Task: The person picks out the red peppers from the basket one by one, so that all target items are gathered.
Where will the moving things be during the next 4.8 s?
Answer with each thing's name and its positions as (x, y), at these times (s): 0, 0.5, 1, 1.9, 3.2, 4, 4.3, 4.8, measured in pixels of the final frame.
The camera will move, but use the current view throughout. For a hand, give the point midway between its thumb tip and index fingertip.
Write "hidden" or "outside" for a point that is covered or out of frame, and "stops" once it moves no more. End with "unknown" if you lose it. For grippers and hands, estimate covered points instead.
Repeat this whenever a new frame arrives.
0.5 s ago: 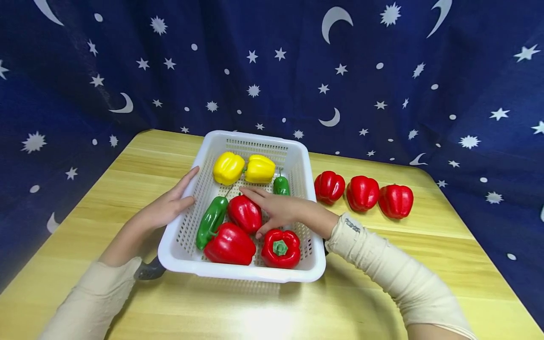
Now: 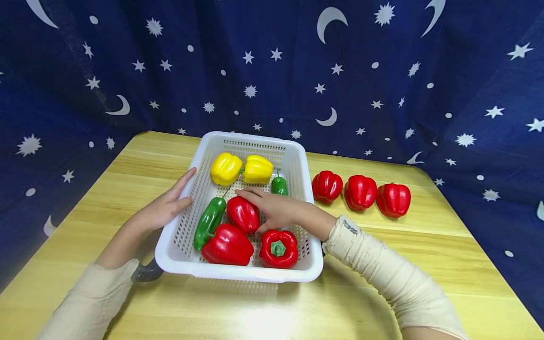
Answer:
red bell pepper: (243, 215) (249, 211) (258, 202) (307, 191) (336, 212) (333, 216) stops
right hand: (249, 215) (256, 211) (266, 202) (317, 193) (343, 215) (338, 219) stops

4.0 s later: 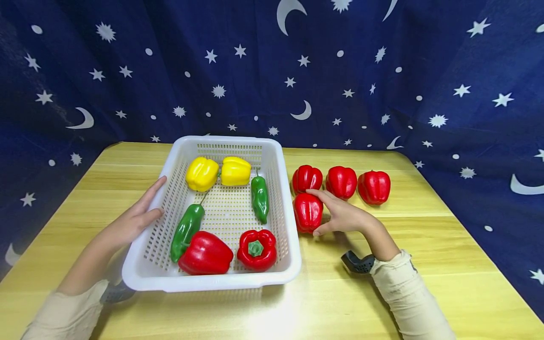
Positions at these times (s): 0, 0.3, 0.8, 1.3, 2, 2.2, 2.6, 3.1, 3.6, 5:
large red bell pepper: (206, 255) (206, 255) (206, 255) (206, 255) (206, 255) (206, 255) (206, 255) (206, 255) (206, 255) (217, 227)
right hand: (316, 214) (318, 213) (318, 214) (319, 214) (322, 210) (322, 206) (318, 195) (262, 186) (203, 234) (217, 231)

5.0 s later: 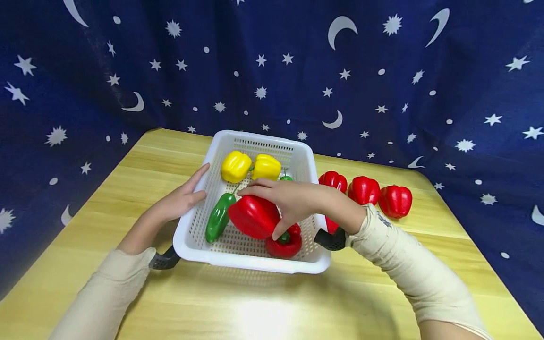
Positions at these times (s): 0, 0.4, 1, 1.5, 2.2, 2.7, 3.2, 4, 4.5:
large red bell pepper: (254, 216) (288, 203) (344, 196) (374, 205) (370, 215) (369, 218) (369, 220) stops
right hand: (261, 219) (295, 205) (351, 199) (377, 208) (373, 215) (372, 218) (370, 219) (371, 217) (352, 212)

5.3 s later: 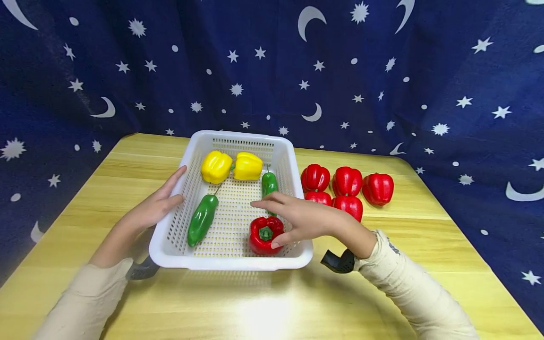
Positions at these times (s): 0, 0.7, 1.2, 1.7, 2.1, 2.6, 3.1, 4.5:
red bell pepper: (266, 236) (264, 222) (261, 229) (260, 227) (260, 225) (268, 212) (280, 200) (373, 198)
right hand: (267, 226) (271, 200) (258, 229) (259, 230) (260, 227) (268, 214) (282, 202) (381, 200)

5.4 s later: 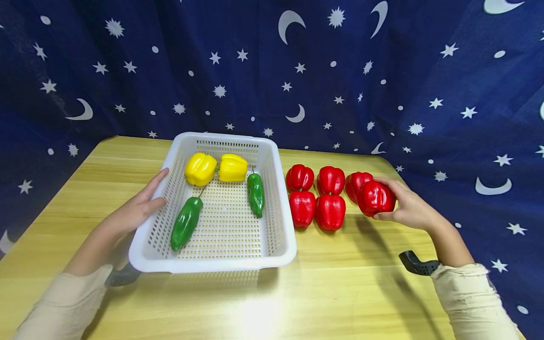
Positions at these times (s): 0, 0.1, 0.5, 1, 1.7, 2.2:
red bell pepper: (376, 198) (375, 199) (372, 205) (368, 213) (365, 216) (364, 216)
right hand: (383, 199) (382, 200) (380, 206) (375, 213) stops

